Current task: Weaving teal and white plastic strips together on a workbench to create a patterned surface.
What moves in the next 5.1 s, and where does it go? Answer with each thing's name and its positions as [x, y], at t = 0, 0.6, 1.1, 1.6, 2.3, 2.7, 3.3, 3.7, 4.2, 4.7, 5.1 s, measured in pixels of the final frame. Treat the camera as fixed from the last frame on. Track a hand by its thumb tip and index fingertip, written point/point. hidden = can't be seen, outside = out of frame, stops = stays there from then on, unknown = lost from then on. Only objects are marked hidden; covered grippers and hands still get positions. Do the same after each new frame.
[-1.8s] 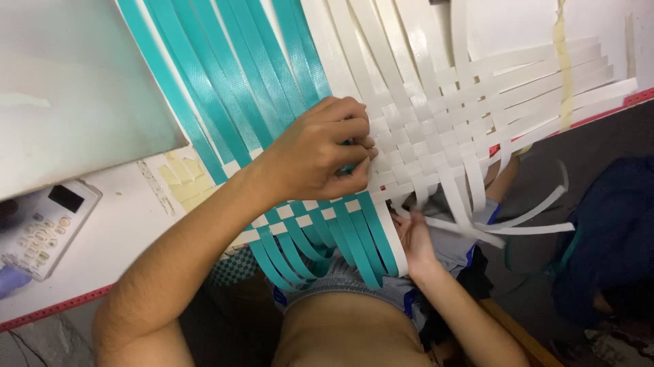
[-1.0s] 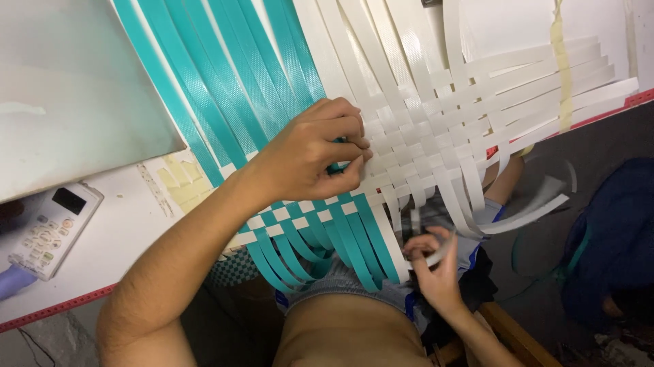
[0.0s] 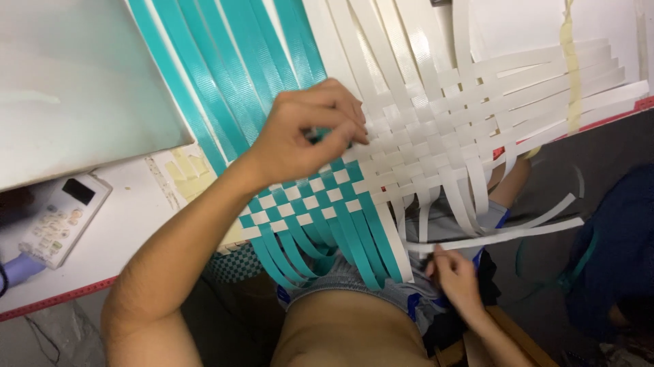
white plastic strip: [450, 246] [468, 252] hidden hidden [410, 287] [410, 287] hidden hidden hidden hidden hidden
teal plastic strip: hidden hidden [370, 238] [427, 271] [470, 259] [449, 236] [402, 228] [402, 228] [400, 228] [385, 226] [374, 228]
left hand: [355, 122]/[369, 142] [362, 132]/[370, 150] [363, 130]/[371, 149] [358, 131]/[369, 151] [360, 132]/[367, 150] [354, 126]/[363, 144] [325, 93]/[346, 122] [326, 95]/[348, 123] stops
right hand: [436, 248]/[429, 274] [491, 229]/[541, 248] [382, 254]/[367, 248] [393, 257]/[380, 243] [629, 322]/[576, 265] [458, 223]/[498, 153] [385, 229]/[374, 212] [382, 225]/[374, 211] [379, 221]/[371, 208] [369, 220]/[363, 202] [361, 218]/[354, 205]

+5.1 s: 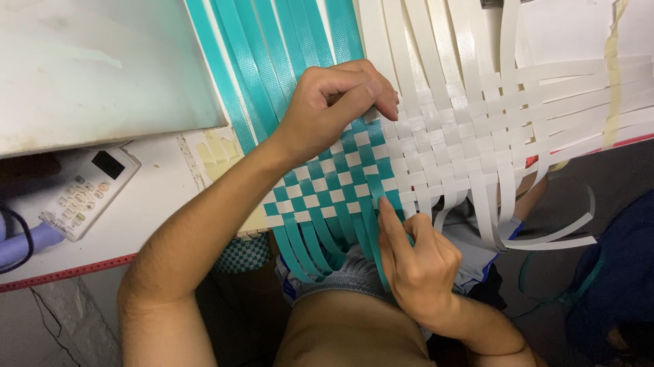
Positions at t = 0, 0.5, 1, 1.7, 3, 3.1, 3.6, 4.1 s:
teal plastic strip: [399, 226] [405, 223] [407, 205] [418, 205] [396, 230] [395, 227] [366, 158] [369, 166]
left hand: [376, 88]/[393, 119] [375, 88]/[392, 119] [378, 86]/[393, 117] [378, 86]/[393, 117] [372, 89]/[391, 120] [373, 89]/[392, 120] [337, 59]/[361, 91] [274, 20]/[336, 67]
right hand: [386, 216]/[382, 201] [389, 217]/[388, 204] [400, 207]/[396, 188] [400, 200]/[397, 189] [390, 244]/[399, 210] [396, 239]/[398, 215] [358, 193]/[372, 157] [357, 128]/[364, 125]

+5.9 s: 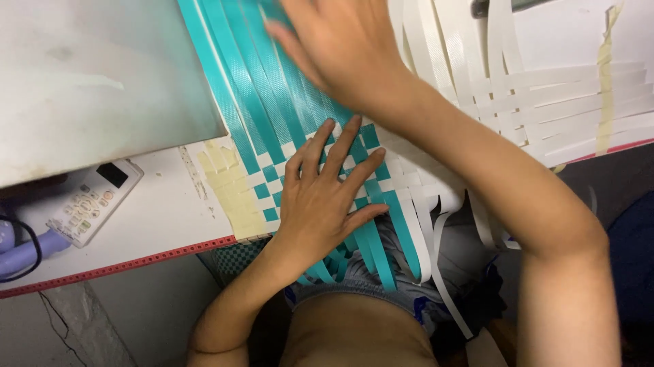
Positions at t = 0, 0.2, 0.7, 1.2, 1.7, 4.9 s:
teal plastic strip: [296, 46] [300, 48] [306, 34] [307, 38] [311, 64] [335, 80]
left hand: [390, 204]/[381, 154] [391, 205]/[381, 158] [381, 207]/[381, 196] [368, 208]/[381, 185] [377, 216]/[378, 193] [382, 220]/[383, 196]
right hand: [272, 31]/[295, 23] [287, 48]/[316, 46] [289, 24]/[316, 31] [303, 2]/[307, 12] [303, 0]/[315, 24] unknown

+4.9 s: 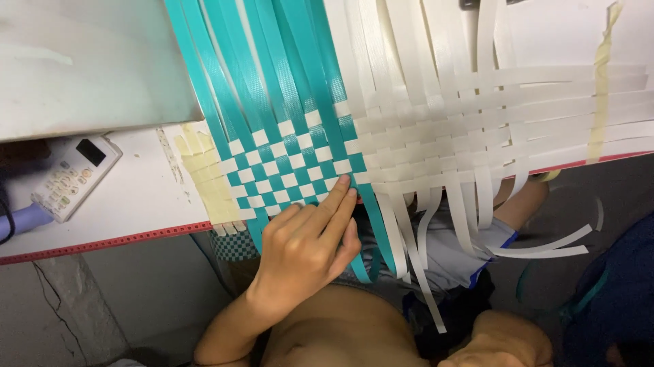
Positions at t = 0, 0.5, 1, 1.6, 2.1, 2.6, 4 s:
white plastic strip: [407, 202] [407, 202] [407, 202] [408, 205] [437, 248] [475, 214] [357, 46]
left hand: [351, 218]/[354, 194] [369, 187]/[380, 173] [362, 189]/[373, 168] [353, 176]/[397, 186] [360, 181]/[400, 186] [373, 186]/[395, 188] [376, 182]/[393, 178]

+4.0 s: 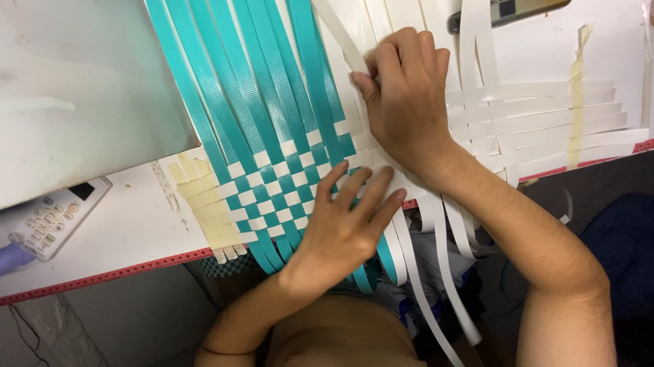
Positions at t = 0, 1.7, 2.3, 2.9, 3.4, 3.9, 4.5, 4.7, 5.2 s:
white plastic strip: [360, 66] [543, 300] [484, 291] [443, 256] [436, 239] [458, 276] [457, 291] [454, 278] [445, 276]
left hand: [380, 195]/[398, 191] [401, 247]/[418, 223] [416, 248]/[423, 208] [433, 238]/[444, 255] [431, 230]/[449, 249] [371, 266]/[379, 232] [381, 205]/[398, 186] stops
right hand: [355, 63]/[374, 76] [581, 254]/[566, 208] [497, 303]/[484, 288] [457, 278]/[443, 252] [466, 261]/[440, 233] [442, 230]/[411, 222] [436, 221]/[420, 212] [433, 196]/[415, 187] [418, 191]/[404, 181]

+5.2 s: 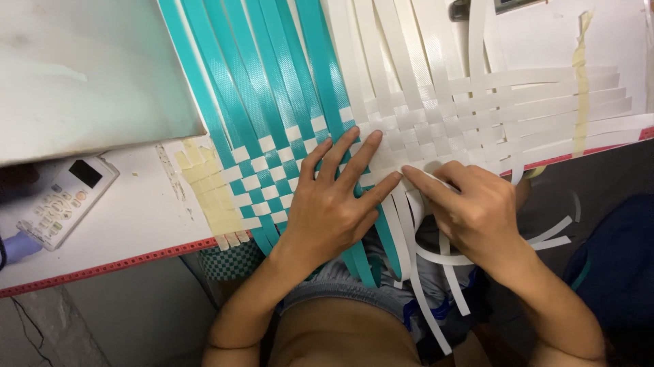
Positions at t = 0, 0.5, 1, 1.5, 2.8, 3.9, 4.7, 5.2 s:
white plastic strip: [450, 260] [447, 259] [416, 196] [430, 211] [421, 208] [451, 263] [431, 233] hidden
left hand: [382, 193]/[400, 172] [380, 195]/[397, 174] [381, 192]/[400, 172] [381, 196]/[396, 178] [380, 200]/[398, 174] [381, 195]/[397, 173] [380, 194]/[395, 174] [364, 178]/[417, 182]
right hand: [421, 178]/[407, 167] [424, 170]/[408, 164] [418, 171]/[405, 157] [438, 225]/[428, 200] [433, 212]/[418, 195] [409, 190]/[398, 149] [392, 128]/[390, 107] unknown

